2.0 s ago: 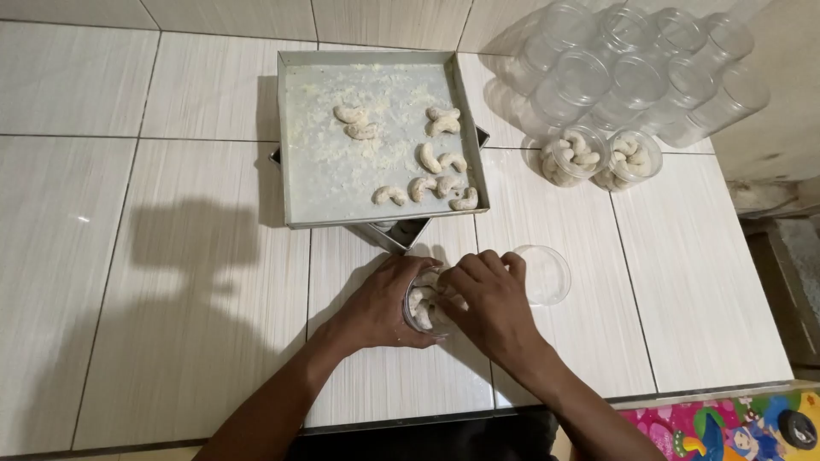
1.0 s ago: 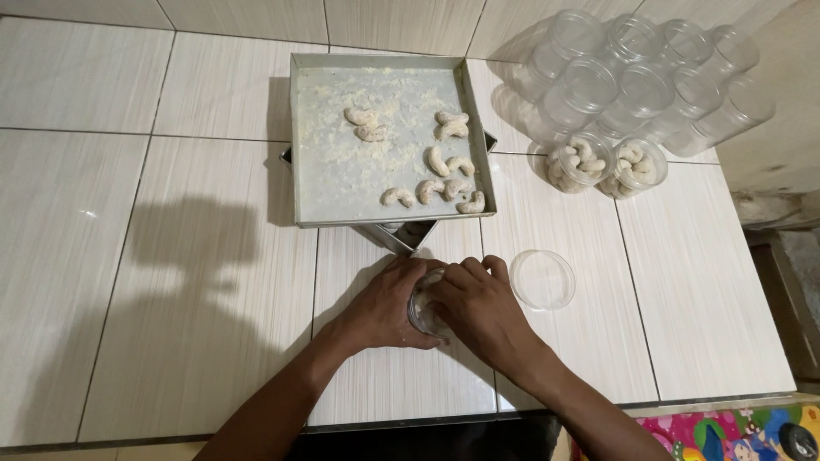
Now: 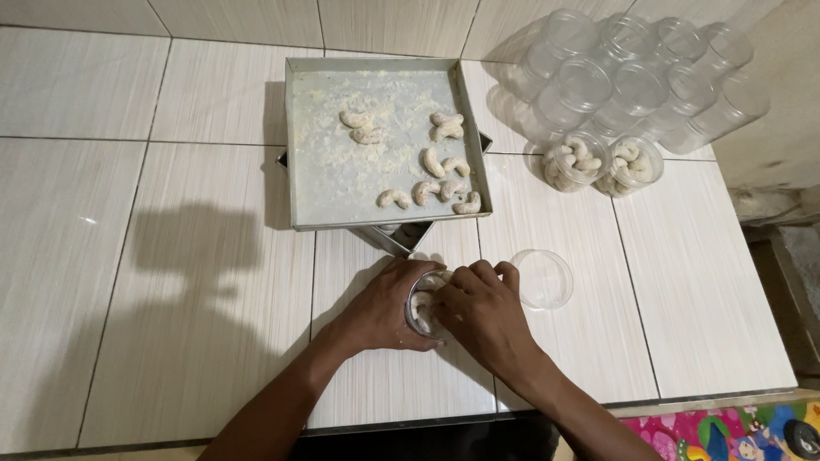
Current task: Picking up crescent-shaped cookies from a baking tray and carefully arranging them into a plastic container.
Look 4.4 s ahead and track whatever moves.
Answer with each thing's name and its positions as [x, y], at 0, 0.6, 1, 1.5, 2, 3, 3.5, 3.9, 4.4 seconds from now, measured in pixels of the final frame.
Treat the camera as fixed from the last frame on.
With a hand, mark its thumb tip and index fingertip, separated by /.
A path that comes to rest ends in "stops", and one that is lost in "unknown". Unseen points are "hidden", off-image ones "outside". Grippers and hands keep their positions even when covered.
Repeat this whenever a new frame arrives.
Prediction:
sugar-dusted crescent cookie: [437, 302] hidden hidden hidden [446, 317] stops
right hand: [437, 303]/[443, 307] [432, 326]/[423, 309] [432, 322]/[418, 297] [427, 301]/[436, 302] [484, 188]/[479, 177] [451, 170]/[451, 168] [451, 170]/[445, 155] [450, 153]/[436, 146] [450, 160]/[446, 166]

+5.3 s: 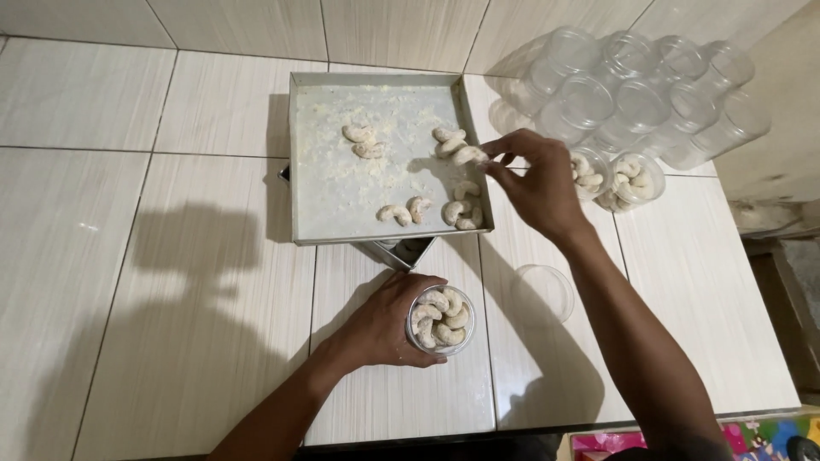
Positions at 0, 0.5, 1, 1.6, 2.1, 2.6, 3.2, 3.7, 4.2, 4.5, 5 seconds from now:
sugar-dusted crescent cookie: [469, 155] [444, 178] stops
sugar-dusted crescent cookie: [357, 133] [357, 133] [357, 133] [357, 133] [370, 114] [385, 131] stops
right hand: [482, 168]/[481, 152] [459, 182]/[457, 168] [401, 149]/[390, 133] [371, 165]/[386, 158] [378, 123]/[378, 116] [452, 171]/[443, 169] [463, 207]/[461, 205] [482, 199]/[470, 163] [474, 196]/[475, 178] [479, 194]/[471, 185] [457, 179]/[461, 173]

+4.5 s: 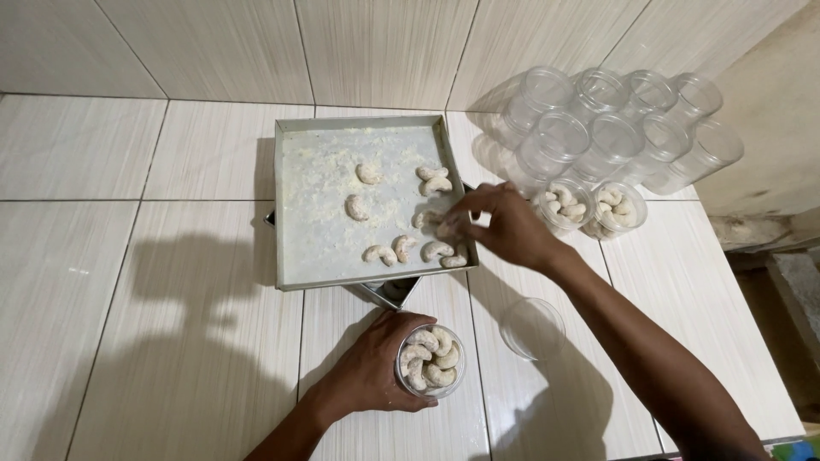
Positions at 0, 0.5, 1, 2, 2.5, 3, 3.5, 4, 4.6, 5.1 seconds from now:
sugar-dusted crescent cookie: [436, 248] [436, 248] [436, 248] [436, 245] [431, 345] [423, 369] [422, 372] [423, 370] [424, 368] [428, 364]
right hand: [458, 234]/[450, 225] [436, 219]/[439, 213] [457, 204]/[454, 196] [441, 256]/[440, 238] [443, 350]/[431, 333] [419, 391]/[409, 378] [423, 388]/[420, 374] [422, 391]/[413, 380] [426, 386]/[425, 376] [429, 378]/[429, 369]

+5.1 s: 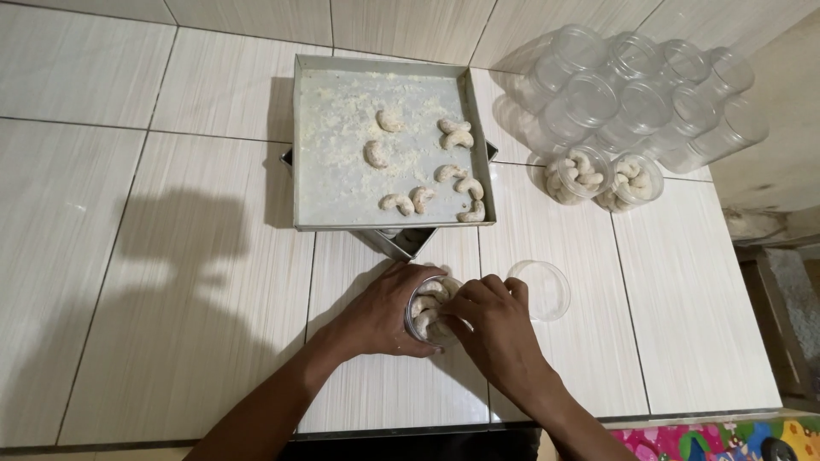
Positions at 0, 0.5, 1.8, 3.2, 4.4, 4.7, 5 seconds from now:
sugar-dusted crescent cookie: [442, 311] [453, 313] hidden hidden [437, 295] [442, 296] [452, 291]
right hand: [442, 324]/[442, 316] [463, 328]/[463, 316] [431, 335]/[425, 336] [431, 324]/[418, 307] [442, 306]/[442, 292] [442, 306]/[441, 293] [461, 310]/[464, 298]

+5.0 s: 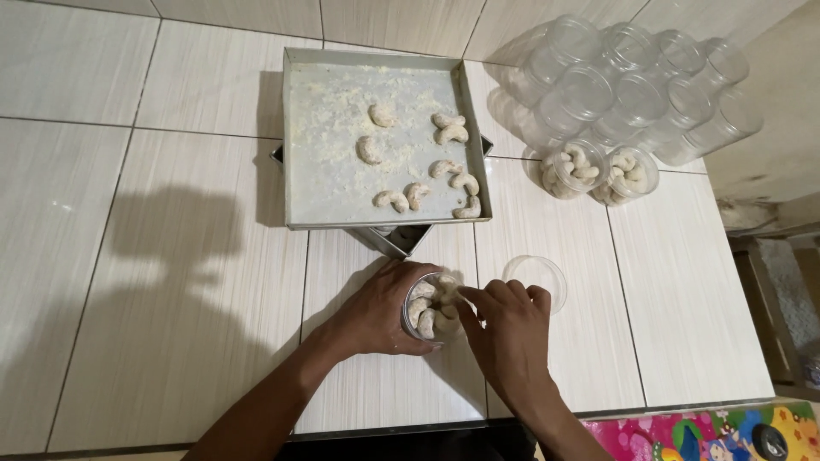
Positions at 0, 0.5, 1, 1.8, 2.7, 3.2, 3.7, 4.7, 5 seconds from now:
sugar-dusted crescent cookie: [448, 287] [447, 289] [438, 288] stops
right hand: [459, 305]/[461, 293] [460, 310]/[453, 289] [471, 292]/[453, 294] [461, 289]/[453, 293] [448, 290]/[450, 296] [460, 302]/[466, 302] [445, 331]/[449, 315] [447, 326]/[450, 315] [448, 319]/[443, 313]

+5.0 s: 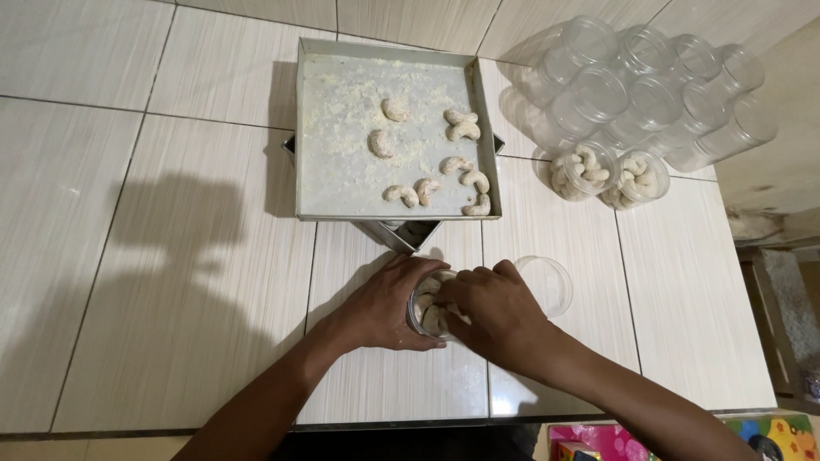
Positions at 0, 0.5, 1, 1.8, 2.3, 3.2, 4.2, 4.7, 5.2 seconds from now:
sugar-dusted crescent cookie: [438, 284] [439, 289] [442, 289] [447, 290] [456, 291] [438, 290] [444, 289] [443, 290] [450, 291]
right hand: [453, 319]/[448, 313] [454, 298]/[448, 291] [436, 292]/[439, 284] [455, 307]/[450, 294] [472, 306]/[472, 294] [441, 297]/[442, 295] [462, 298]/[452, 290] [458, 302]/[444, 288] [468, 306]/[464, 296]

